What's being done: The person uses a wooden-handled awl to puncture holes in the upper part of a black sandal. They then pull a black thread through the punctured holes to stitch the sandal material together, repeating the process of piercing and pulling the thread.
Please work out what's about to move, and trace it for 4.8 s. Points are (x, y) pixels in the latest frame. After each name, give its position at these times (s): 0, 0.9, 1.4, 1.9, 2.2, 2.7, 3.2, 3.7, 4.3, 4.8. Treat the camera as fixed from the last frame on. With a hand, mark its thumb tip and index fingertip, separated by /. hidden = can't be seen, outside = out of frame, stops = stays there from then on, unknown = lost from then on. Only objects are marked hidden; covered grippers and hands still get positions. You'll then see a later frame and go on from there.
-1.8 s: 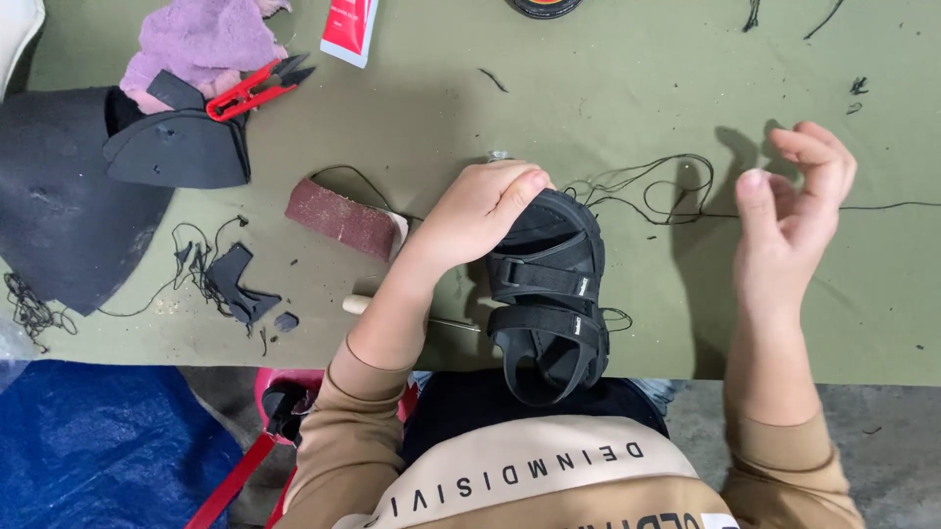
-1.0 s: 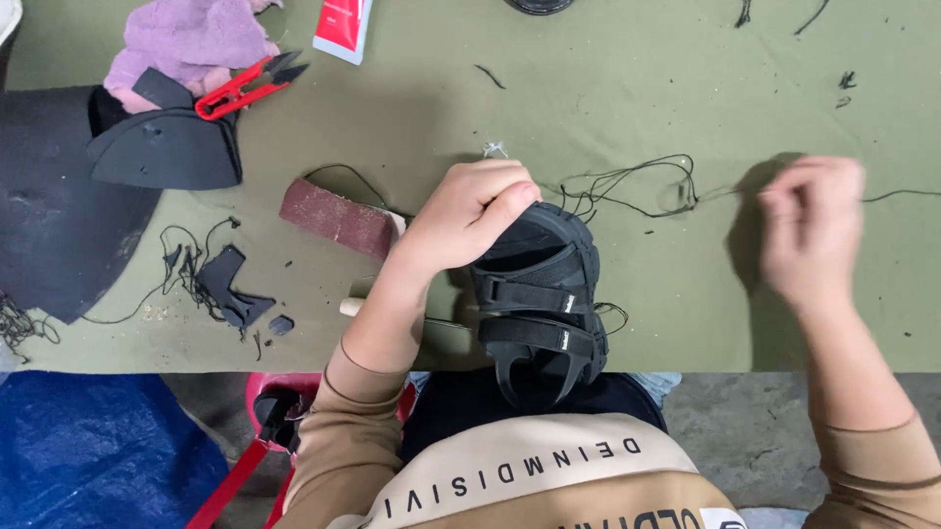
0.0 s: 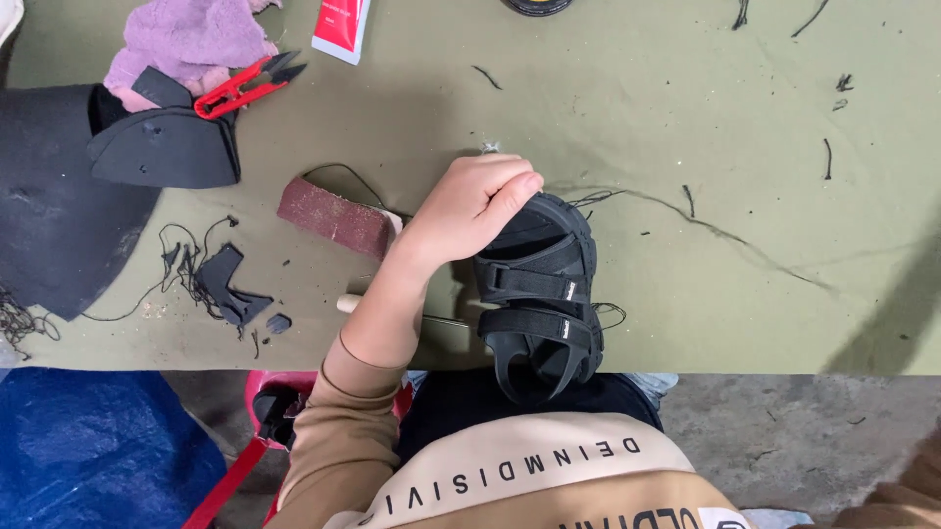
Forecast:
black sandal: (538, 294) (545, 290) (543, 285) (551, 286) (545, 283) (558, 286) (571, 286) (573, 294) (568, 287) (556, 278)
long black thread: hidden (646, 223) (642, 221) (632, 229) (624, 218) (628, 214) (639, 228) (647, 235) (647, 233) (653, 207)
left hand: (533, 171)/(502, 211) (530, 230)/(524, 217) (523, 223)/(507, 228) (520, 267)/(513, 279) (457, 255)/(464, 266) (468, 234)/(461, 247) (443, 258)/(446, 268) (428, 255)/(430, 268) (428, 235)/(435, 244) (402, 191)/(411, 204)

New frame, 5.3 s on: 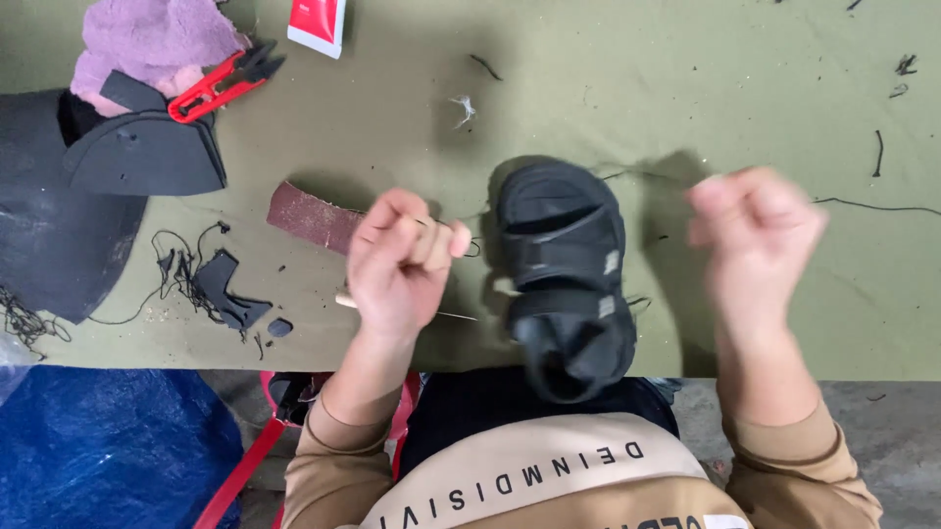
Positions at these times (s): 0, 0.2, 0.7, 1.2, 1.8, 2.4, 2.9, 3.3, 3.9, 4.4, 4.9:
black sandal: (565, 276) (580, 274) (584, 275) (584, 275) (590, 274) (584, 274) (586, 273) (582, 278) (584, 292) (581, 303) (600, 281)
long black thread: (662, 176) (679, 179) (715, 175) (715, 196) (715, 196) (715, 196) (741, 181) (727, 186) (711, 200) (718, 194) (711, 207)
left hand: (412, 222)/(424, 213) (388, 206)/(396, 215) (181, 265)/(205, 266) (352, 337)/(376, 316) (425, 330)/(435, 310) (579, 214)/(547, 145) (624, 260)/(602, 279) (566, 226)/(564, 258) (535, 261)/(536, 289) (469, 232)/(476, 265) (403, 188)/(424, 192)
right hand: (700, 180)/(702, 212) (744, 165)/(737, 200) (868, 218)/(857, 219) (927, 279)/outside (595, 294)/(618, 252) (615, 287)/(629, 244) (618, 280)/(630, 236) (613, 282)/(625, 241) (656, 219)/(665, 220) (668, 220)/(691, 256) (723, 213)/(720, 227)

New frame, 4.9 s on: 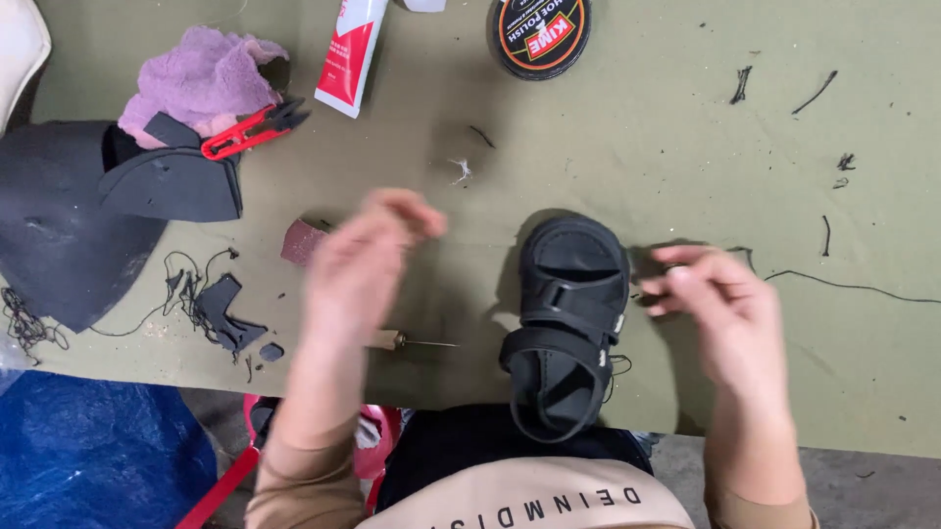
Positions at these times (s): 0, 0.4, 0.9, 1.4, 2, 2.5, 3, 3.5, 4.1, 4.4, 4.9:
wooden-handled awl: (391, 339) (391, 339) (389, 340) (514, 311) (551, 300) (553, 296) (556, 294) (562, 294) (559, 290) stops
left hand: (387, 230)/(406, 234) (380, 367)/(383, 329) (396, 347)/(400, 325) (491, 344)/(513, 283) (536, 321)/(555, 271) (542, 318)/(559, 269) (545, 314)/(564, 267) (545, 308)/(574, 265) (533, 299)/(569, 266) (544, 301)/(569, 265) (539, 292)/(564, 262)
right hand: (674, 271)/(673, 284) (787, 312)/(794, 324) (577, 326)/(596, 283) (586, 319)/(596, 287) (596, 321)/(603, 289) stops

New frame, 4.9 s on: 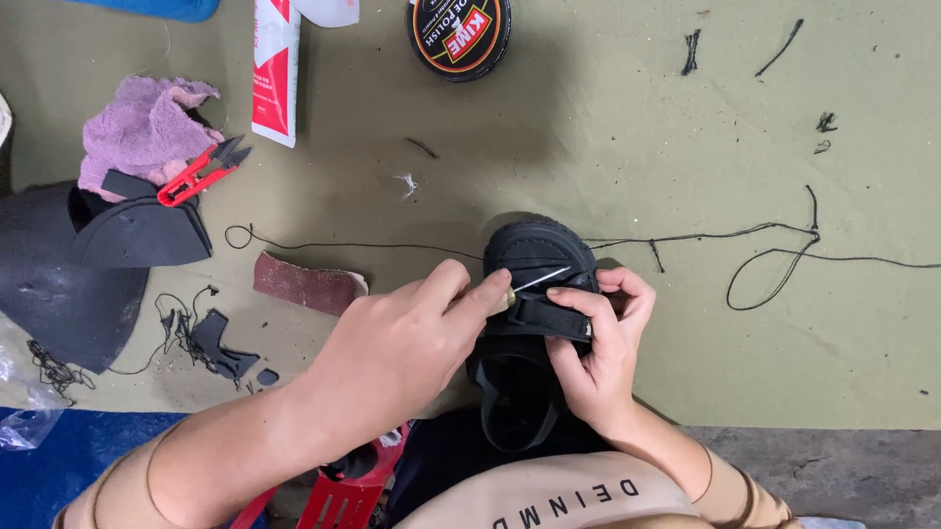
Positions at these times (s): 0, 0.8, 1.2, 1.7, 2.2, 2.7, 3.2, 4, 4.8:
black sandal: (532, 326) (534, 325) (534, 325) (532, 326) (534, 324) (540, 317) (548, 313) stops
wooden-handled awl: (506, 297) (506, 295) (503, 298) (501, 299) (501, 297) (520, 289) (536, 278) (543, 267) (540, 264)
left hand: (474, 311)/(496, 277) (488, 320)/(501, 269) (481, 324)/(501, 275) (480, 320)/(502, 282) (487, 320)/(483, 273) (501, 299)/(470, 304) (515, 282)/(490, 286) (534, 271)/(504, 270) (536, 271)/(502, 262)
right hand: (558, 329)/(553, 297) (559, 320)/(550, 295) (559, 323)/(552, 294) (561, 325)/(552, 296) (560, 324)/(554, 295) (593, 314)/(572, 299) (596, 307)/(582, 294) (609, 319)/(582, 295) (610, 318)/(581, 296)

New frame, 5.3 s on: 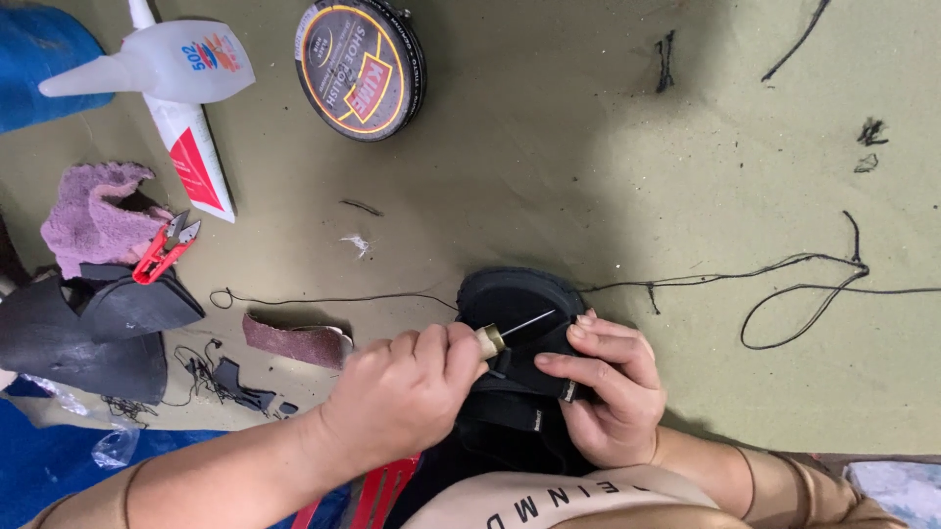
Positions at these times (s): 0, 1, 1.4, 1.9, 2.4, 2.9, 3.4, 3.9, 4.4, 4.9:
black sandal: (518, 370) (508, 379) (506, 377) (508, 369) (510, 369) (509, 369) (504, 379) (484, 445) (477, 452) (476, 444)
wooden-handled awl: (491, 339) (467, 341) (465, 345) (477, 336) (488, 334) (493, 330) (482, 340) (447, 401) (438, 404) (435, 392)
long black thread: (650, 284) (650, 284) (650, 284) (650, 284) (650, 284) (650, 284) (650, 284) (624, 336) (728, 305) (797, 211)
left hand: (485, 358)/(450, 340) (458, 365)/(430, 330) (438, 374)/(401, 376) (457, 365)/(419, 364) (470, 363)/(427, 364) (475, 360)/(434, 361) (464, 371)/(429, 366) (421, 418)/(394, 402) (412, 421)/(398, 400) (412, 413)/(399, 392)
right hand: (584, 375)/(547, 362) (558, 378)/(531, 377) (573, 371)/(537, 366) (573, 364)/(542, 359) (574, 365)/(542, 360) (565, 361)/(540, 361) (547, 375)/(535, 365) (627, 405)/(594, 345) outside unknown

